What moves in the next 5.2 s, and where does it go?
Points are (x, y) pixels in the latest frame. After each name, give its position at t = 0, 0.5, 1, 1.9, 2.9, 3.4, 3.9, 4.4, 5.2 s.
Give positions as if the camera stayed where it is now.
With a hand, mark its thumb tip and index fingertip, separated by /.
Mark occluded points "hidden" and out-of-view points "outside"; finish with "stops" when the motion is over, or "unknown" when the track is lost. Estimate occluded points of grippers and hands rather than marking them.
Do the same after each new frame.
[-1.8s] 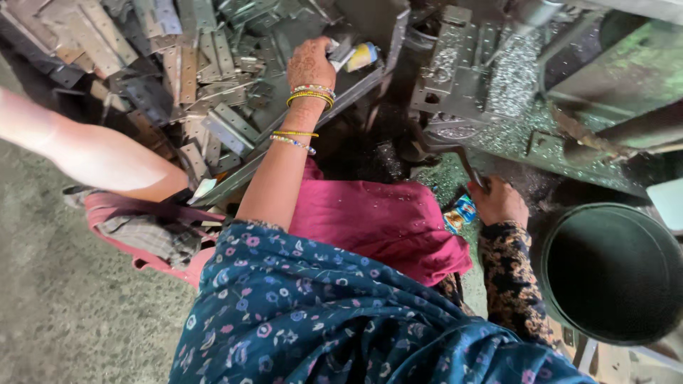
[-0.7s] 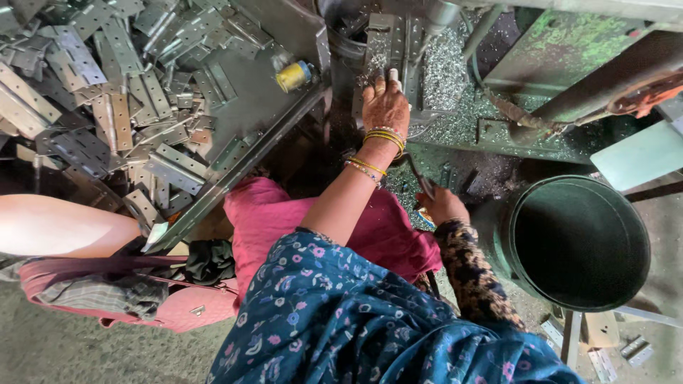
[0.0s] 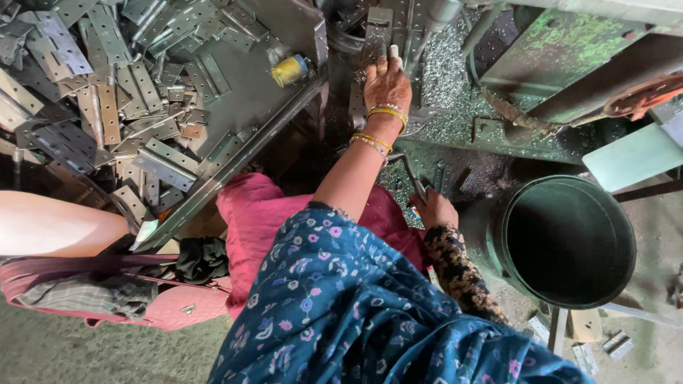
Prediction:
bent metal lever handle: (412, 175) (413, 174) (412, 176) (417, 160) (419, 166) (418, 167) (425, 163) (438, 167) (421, 162)
steel hinge with holes: (400, 51) (402, 46) (401, 42) (397, 91) (401, 56) (400, 42) (407, 42) stops
steel hinge with holes: hidden hidden hidden hidden hidden hidden (322, 95) (263, 106) (401, 84)
left hand: (401, 80)/(399, 71) (401, 71)/(397, 57) (398, 63)/(397, 48) (399, 117)/(388, 98) (399, 77)/(395, 69) (400, 72)/(394, 63) (335, 111)/(337, 103) (259, 110)/(243, 93) (405, 112)/(403, 97)
right hand: (413, 191)/(428, 193) (410, 190)/(426, 194) (408, 197)/(424, 199) (417, 176)/(434, 173) (419, 187)/(434, 192) (418, 188)/(435, 195) (431, 183)/(450, 180) (321, 149)/(324, 126) (434, 174)/(442, 167)

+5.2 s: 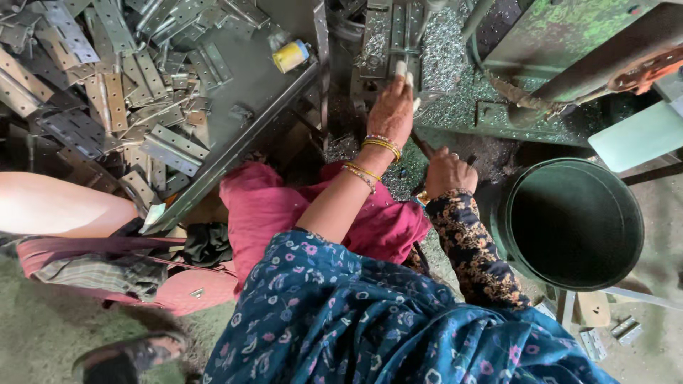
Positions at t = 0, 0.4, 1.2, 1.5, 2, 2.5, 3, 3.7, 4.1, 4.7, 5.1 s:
bent metal lever handle: (424, 148) (410, 162) (417, 154) (421, 151) (417, 162) (416, 147) (419, 148) (423, 151) (422, 150) (416, 161) (418, 160)
steel hinge with holes: (403, 70) (398, 62) (405, 40) (401, 41) (405, 30) (387, 82) (401, 70) (405, 50) (404, 40) (403, 36) (405, 26)
left hand: (408, 99)/(406, 84) (403, 86)/(392, 78) (405, 66)/(397, 57) (399, 72)/(396, 55) (403, 55)/(397, 38) (394, 110)/(393, 94) (407, 91)/(395, 74) (402, 74)/(397, 65) (403, 66)/(400, 61) (400, 65)/(396, 56) (408, 53)/(400, 43)
right hand: (437, 160)/(445, 153) (421, 181)/(425, 182) (424, 177)/(441, 169) (424, 180)/(438, 175) (419, 182)/(437, 179) (413, 166)/(431, 164) (414, 165)/(430, 161) (425, 176)/(438, 177) (424, 175)/(437, 178) (416, 178)/(429, 181) (419, 179)/(433, 178)

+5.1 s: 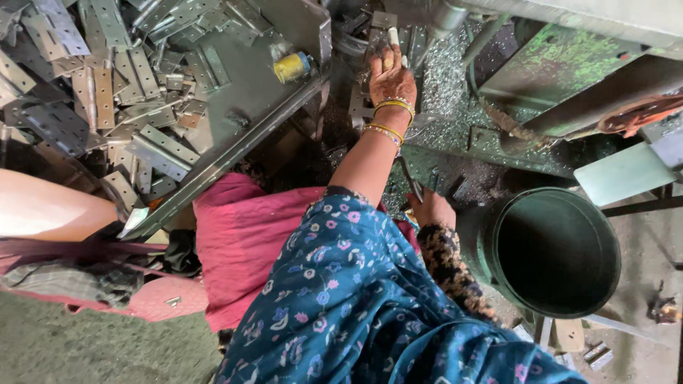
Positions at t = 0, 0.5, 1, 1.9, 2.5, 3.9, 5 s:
bent metal lever handle: (409, 177) (408, 178) (426, 160) (422, 149) (421, 150) (435, 142) (411, 171)
steel hinge with holes: hidden hidden hidden (235, 51) (245, 43) (376, 147) (399, 81)
left hand: (406, 73)/(399, 62) (401, 67)/(397, 53) (252, 41)/(247, 18) (259, 73)/(255, 49) (263, 68)/(267, 47) (363, 143)/(372, 129) (399, 100)/(393, 86)
right hand: (409, 196)/(422, 196) (406, 198)/(417, 199) (454, 163)/(460, 168) (441, 158)/(452, 162) (443, 161)/(452, 165) (391, 163)/(396, 141) (413, 187)/(426, 189)

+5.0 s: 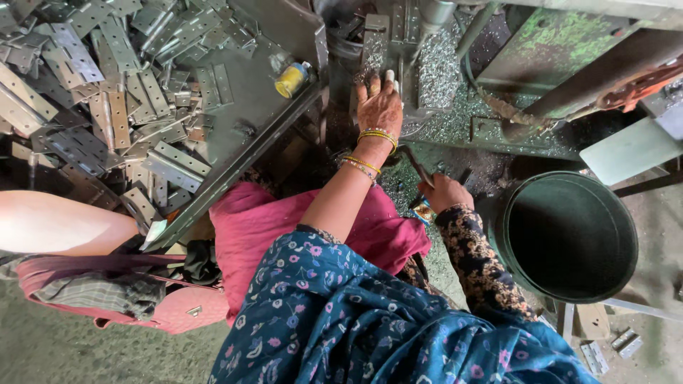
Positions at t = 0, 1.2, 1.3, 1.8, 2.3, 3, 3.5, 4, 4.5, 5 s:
steel hinge with holes: (397, 80) (399, 54) (400, 50) (401, 50) (404, 63) (397, 77) (396, 77) (398, 62) (397, 49) (402, 45)
left hand: (399, 99)/(392, 85) (399, 82)/(396, 69) (398, 77)/(395, 66) (397, 83)/(393, 67) (419, 77)/(414, 77) (403, 100)/(388, 82) (400, 102)/(390, 85) (396, 88)/(392, 82) (396, 76)/(393, 58) (397, 72)/(393, 54)
right hand: (420, 183)/(433, 184) (413, 197)/(424, 197) (419, 193)/(427, 194) (430, 178)/(445, 169) (440, 147)/(449, 147) (414, 188)/(425, 186) (415, 180)/(424, 196) (419, 178)/(429, 193) (414, 189)/(432, 197) (416, 186)/(432, 189)

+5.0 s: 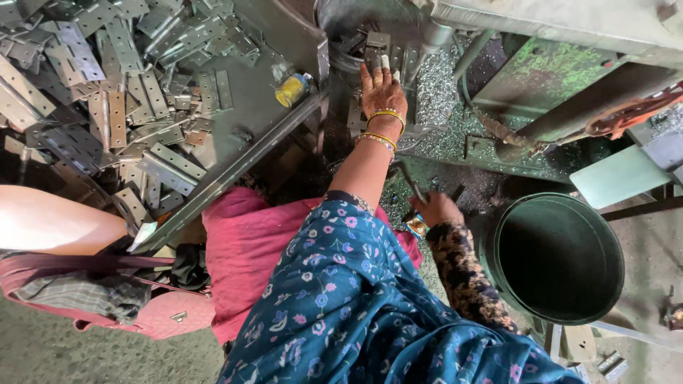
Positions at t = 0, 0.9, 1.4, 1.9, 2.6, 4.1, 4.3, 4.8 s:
bent metal lever handle: (412, 183) (434, 154) (434, 154) (434, 154) (434, 154) (409, 179) (408, 176) (407, 186)
steel hinge with holes: (172, 169) (170, 160) (193, 143) (191, 150) (193, 134) (386, 105) (391, 108) (393, 95)
left hand: (396, 87)/(392, 70) (216, 190)/(200, 164) (221, 161)/(184, 147) (218, 162)/(176, 147) (215, 152)/(182, 124) (386, 121)/(381, 105) (392, 134)/(381, 114) (387, 117)/(383, 105)
right hand: (410, 200)/(426, 203) (409, 181)/(414, 138) unknown

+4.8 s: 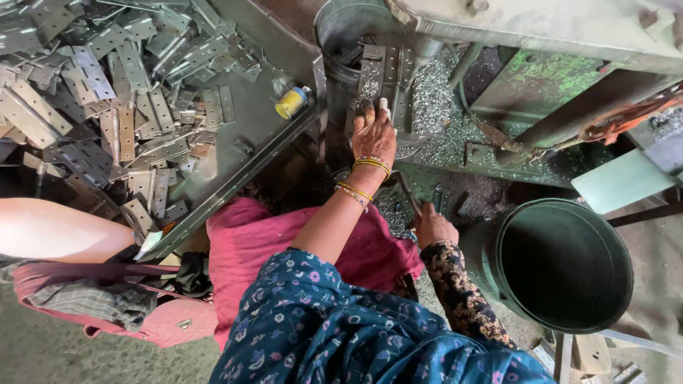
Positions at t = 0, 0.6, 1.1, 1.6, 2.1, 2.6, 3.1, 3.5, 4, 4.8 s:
bent metal lever handle: (409, 194) (407, 197) (409, 195) (411, 195) (408, 189) (419, 179) (408, 173) (406, 198) stops
steel hinge with holes: (392, 105) (394, 92) (395, 90) (396, 82) (396, 78) (401, 96) (391, 114) (393, 102) (394, 91) (397, 75)
left hand: (388, 126)/(383, 114) (393, 115)/(390, 108) (395, 106)/(390, 92) (393, 106)/(389, 92) (394, 101)/(391, 84) (411, 124)/(414, 114) (396, 137)/(384, 118) (397, 125)/(388, 109) (393, 109)/(389, 97) (390, 102)/(388, 88)
right hand: (417, 215)/(427, 212) (411, 212)/(425, 211) (410, 211)/(425, 212) (410, 215)/(425, 219) (414, 204)/(427, 202) (435, 159)/(444, 156) (415, 180)/(428, 174) (406, 217)/(420, 218) (410, 212)/(422, 217) (409, 212)/(424, 216)

